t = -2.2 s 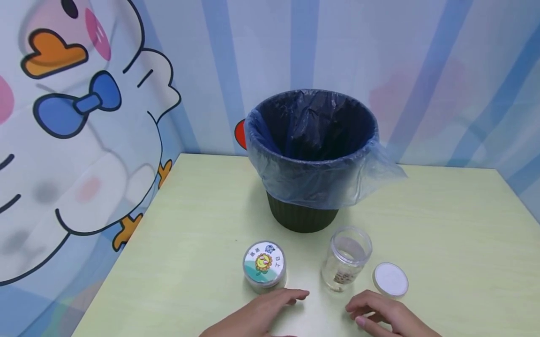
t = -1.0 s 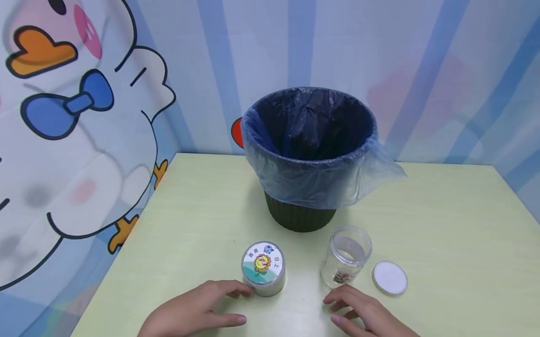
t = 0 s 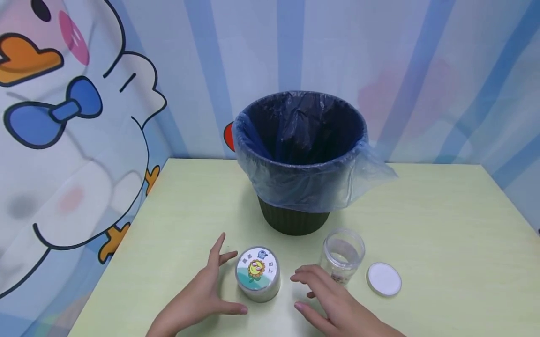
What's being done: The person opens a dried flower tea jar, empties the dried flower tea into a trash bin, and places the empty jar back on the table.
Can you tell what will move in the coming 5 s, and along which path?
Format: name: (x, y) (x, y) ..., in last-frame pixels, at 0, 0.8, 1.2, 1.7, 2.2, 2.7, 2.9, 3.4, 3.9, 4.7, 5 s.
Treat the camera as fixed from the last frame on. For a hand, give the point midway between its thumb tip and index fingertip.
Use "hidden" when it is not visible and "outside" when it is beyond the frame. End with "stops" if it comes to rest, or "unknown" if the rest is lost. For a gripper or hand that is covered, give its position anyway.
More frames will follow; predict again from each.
jar lid with sunflower label: (256, 269) (256, 269) (256, 269) (256, 269) (256, 270) (259, 271) (259, 271) (263, 272) (265, 272) (271, 271) (272, 271)
left hand: (240, 259) (252, 260) (257, 262) (260, 264) (258, 266) (260, 266) (261, 266) (265, 266) (266, 267) stops
right hand: (290, 284) (273, 270) (265, 269) (258, 267) (252, 265) (251, 265) (252, 265) (254, 266) (256, 266) (260, 265) (261, 266)

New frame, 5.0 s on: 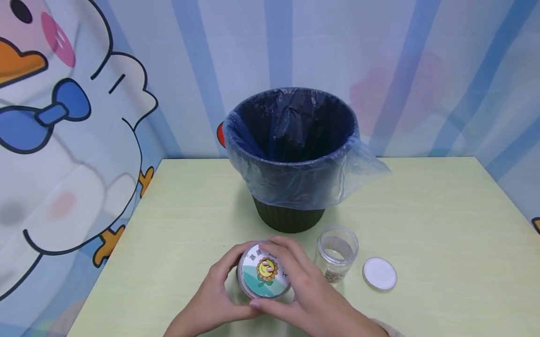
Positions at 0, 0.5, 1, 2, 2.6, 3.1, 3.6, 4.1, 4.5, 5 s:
clear plastic jar of dried flower tea: (256, 279) (258, 279) (259, 280) (258, 279) (255, 279) (249, 285) (245, 287) (246, 283) (246, 277) (244, 274)
jar lid with sunflower label: (266, 270) (269, 269) (275, 270) (274, 273) (276, 280) (273, 285) (268, 287) (266, 282) (270, 274) (266, 271)
right hand: (254, 266) (258, 267) (262, 267) (260, 269) (260, 278) (256, 285) (252, 285) (252, 279) (254, 270) (251, 266)

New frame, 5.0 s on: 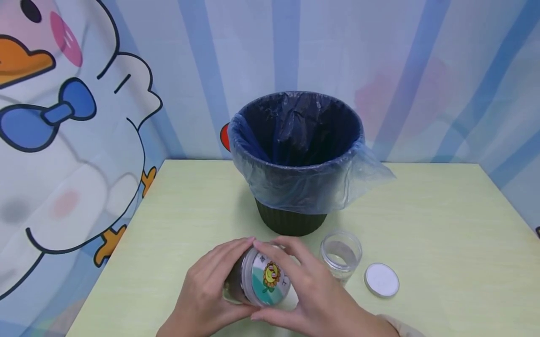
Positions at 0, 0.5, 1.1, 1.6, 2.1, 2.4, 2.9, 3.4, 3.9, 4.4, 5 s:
jar lid with sunflower label: (269, 275) (270, 277) (265, 281) (262, 278) (263, 267) (268, 261) (269, 262) (269, 265) (262, 268) stops
left hand: (262, 265) (262, 267) (257, 272) (256, 269) (254, 261) (256, 255) (257, 255) (258, 257) (252, 260) stops
right hand: (254, 270) (255, 272) (249, 276) (246, 274) (253, 261) (258, 248) (256, 250) (257, 255) (250, 260) (250, 258) (250, 255)

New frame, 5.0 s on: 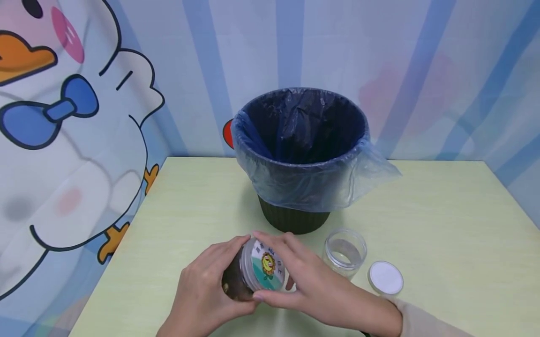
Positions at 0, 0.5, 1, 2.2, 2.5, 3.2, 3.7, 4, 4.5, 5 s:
clear plastic jar of dried flower tea: (246, 272) (247, 271) (247, 274) (249, 280) (247, 281) (243, 284) (245, 280) (247, 279) (253, 282) (261, 282)
jar lid with sunflower label: (267, 265) (267, 263) (268, 265) (271, 272) (269, 273) (267, 278) (271, 274) (273, 274) (280, 277) (288, 280)
left hand: (258, 258) (259, 257) (262, 260) (265, 265) (263, 268) (261, 269) (263, 264) (264, 264) (271, 267) (277, 268)
right hand: (254, 254) (254, 249) (257, 253) (260, 260) (257, 262) (255, 268) (254, 265) (257, 266) (264, 273) (276, 281)

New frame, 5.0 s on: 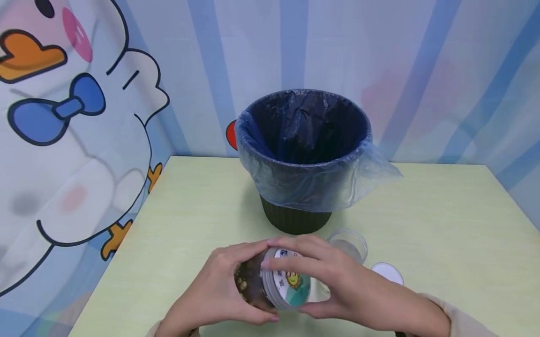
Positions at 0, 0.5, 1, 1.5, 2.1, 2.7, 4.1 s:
clear plastic jar of dried flower tea: (262, 280) (269, 278) (272, 276) (275, 271) (278, 265) stops
jar lid with sunflower label: (289, 278) (296, 276) (300, 274) (302, 269) (308, 260) stops
left hand: (278, 266) (286, 265) (289, 264) (290, 260) (293, 252) stops
right hand: (278, 279) (281, 286) (287, 290) (291, 285) (293, 250) (299, 263) (293, 249)

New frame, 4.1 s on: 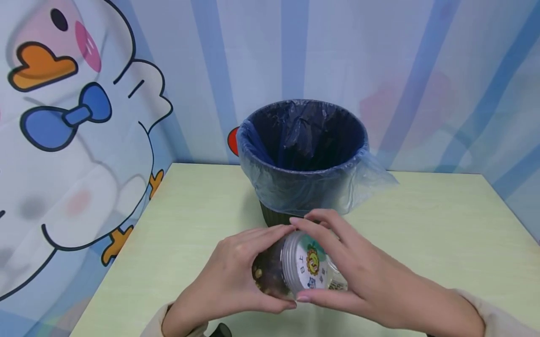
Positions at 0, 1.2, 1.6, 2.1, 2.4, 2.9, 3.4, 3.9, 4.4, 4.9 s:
clear plastic jar of dried flower tea: (280, 269) (278, 267) (278, 266) (277, 267) (279, 268) (277, 266) (276, 265) (275, 262) (271, 261) (269, 261)
jar lid with sunflower label: (309, 264) (306, 262) (307, 265) (308, 266) (310, 266) (314, 267) (327, 265) (347, 264) (378, 257) (397, 263)
left hand: (294, 256) (292, 256) (292, 256) (292, 256) (293, 256) (292, 255) (290, 255) (286, 253) (281, 253) (279, 253)
right hand: (293, 252) (292, 251) (293, 266) (293, 270) (295, 270) (300, 270) (310, 267) (328, 262) (357, 254) (374, 255)

